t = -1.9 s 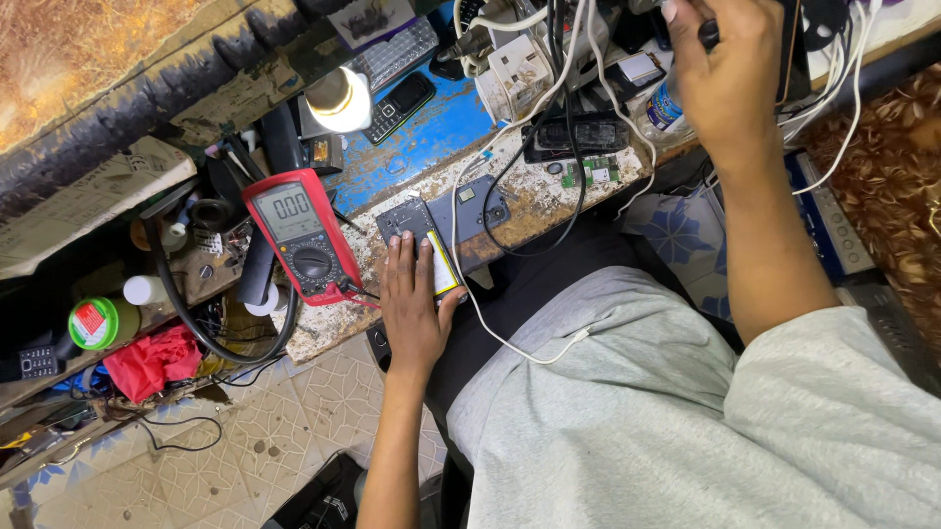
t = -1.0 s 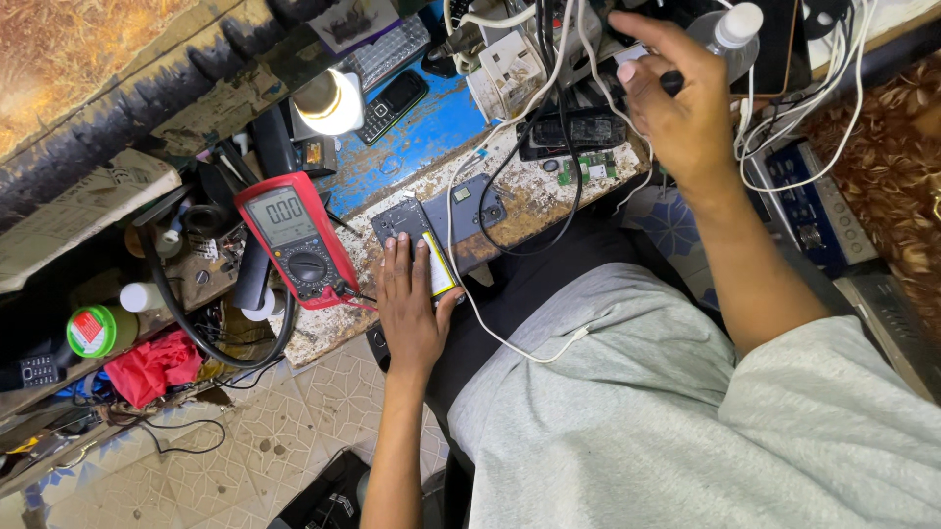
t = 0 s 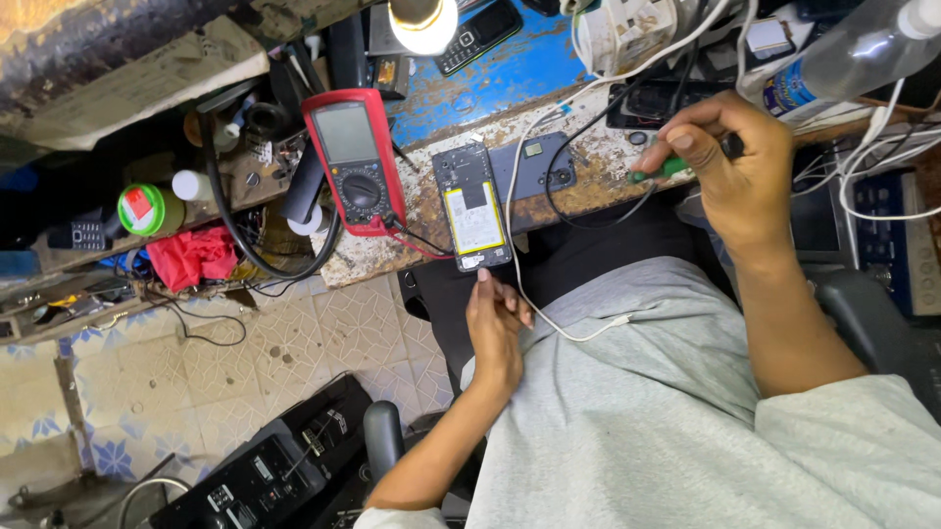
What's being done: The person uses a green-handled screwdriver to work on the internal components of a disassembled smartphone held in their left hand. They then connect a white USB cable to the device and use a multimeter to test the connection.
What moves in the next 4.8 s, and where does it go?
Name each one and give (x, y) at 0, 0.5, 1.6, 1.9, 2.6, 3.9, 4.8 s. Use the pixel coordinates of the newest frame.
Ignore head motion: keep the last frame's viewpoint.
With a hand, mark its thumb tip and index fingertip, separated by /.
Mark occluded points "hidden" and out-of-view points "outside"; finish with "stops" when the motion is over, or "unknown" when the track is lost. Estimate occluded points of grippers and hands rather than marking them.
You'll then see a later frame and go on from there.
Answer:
opened smartphone with yellow-edged battery: (472, 207) (470, 205) (379, 216) (394, 218) (403, 220) (454, 241) (518, 279)
green-handled screwdriver: (662, 170) hidden (532, 88) stops
small SIM card tray: (534, 148) (534, 148) hidden hidden hidden (517, 166) hidden
left hand: (480, 275)/(499, 297) (473, 254)/(489, 255) (420, 284)/(431, 238) (418, 282)/(426, 226) (400, 272)/(425, 222) (462, 279)/(469, 235) (510, 300)/(514, 276)
right hand: (673, 127)/(670, 136) (556, 141)/(530, 142) (533, 153)/(542, 141) (537, 168)/(531, 145) (539, 160)/(546, 153) (513, 154)/(523, 146) (545, 234)/(547, 214)

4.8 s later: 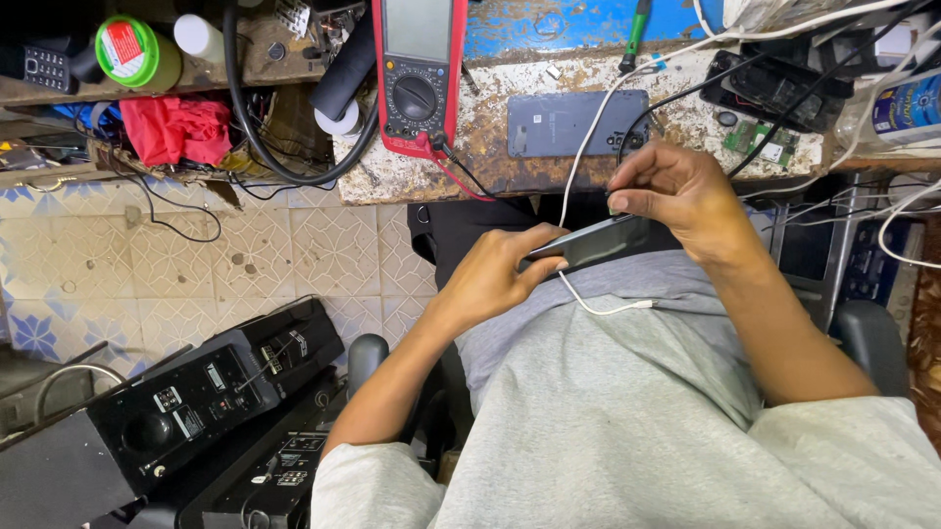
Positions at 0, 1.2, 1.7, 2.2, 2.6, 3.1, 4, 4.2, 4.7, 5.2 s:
opened smartphone with yellow-edged battery: (585, 242) (578, 259) (574, 265) (558, 239) (505, 195) (473, 200) (473, 201) (475, 202) (466, 199) (476, 201)
left hand: (563, 263)/(574, 238) (564, 266)/(574, 237) (562, 269)/(572, 249) (529, 224)/(534, 201) (486, 196)/(486, 189) (458, 183)/(462, 177) (462, 183)/(466, 176) (466, 184)/(470, 181) (453, 185)/(457, 181) (468, 190)/(467, 165)
right hand: (610, 200)/(617, 179) (607, 213)/(612, 198) (603, 208)/(613, 198) (615, 191)/(623, 183) (568, 203)/(584, 200) (533, 259)/(543, 233) (528, 263)/(530, 241) (528, 259)/(526, 256) (536, 251)/(533, 247) (534, 247)/(531, 241)

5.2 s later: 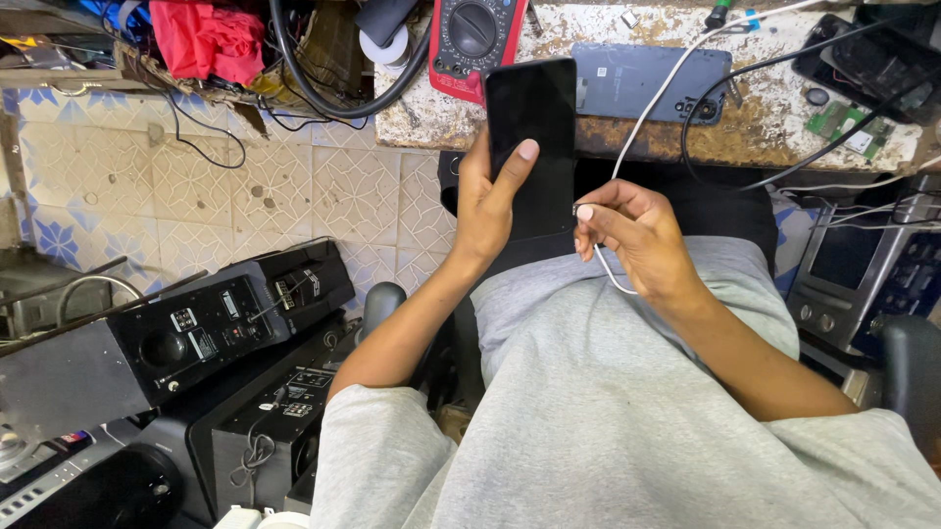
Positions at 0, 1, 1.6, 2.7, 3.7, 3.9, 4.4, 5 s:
opened smartphone with yellow-edged battery: (532, 150) (539, 154) (539, 159) (540, 156) (573, 188) (553, 158) (565, 158) (563, 159)
left hand: (526, 136)/(528, 108) (539, 139)/(538, 104) (534, 139)/(538, 126) (534, 142)/(541, 121) (576, 172)/(609, 160) (559, 145)/(582, 129) (561, 150)/(579, 136) (559, 149)/(578, 140)
right hand: (580, 210)/(578, 204) (578, 219)/(573, 207) (581, 228)/(575, 221) (573, 224)/(569, 227) (643, 124)/(630, 107) (654, 81)/(666, 64) (646, 81)/(649, 81) (700, 1)/outside

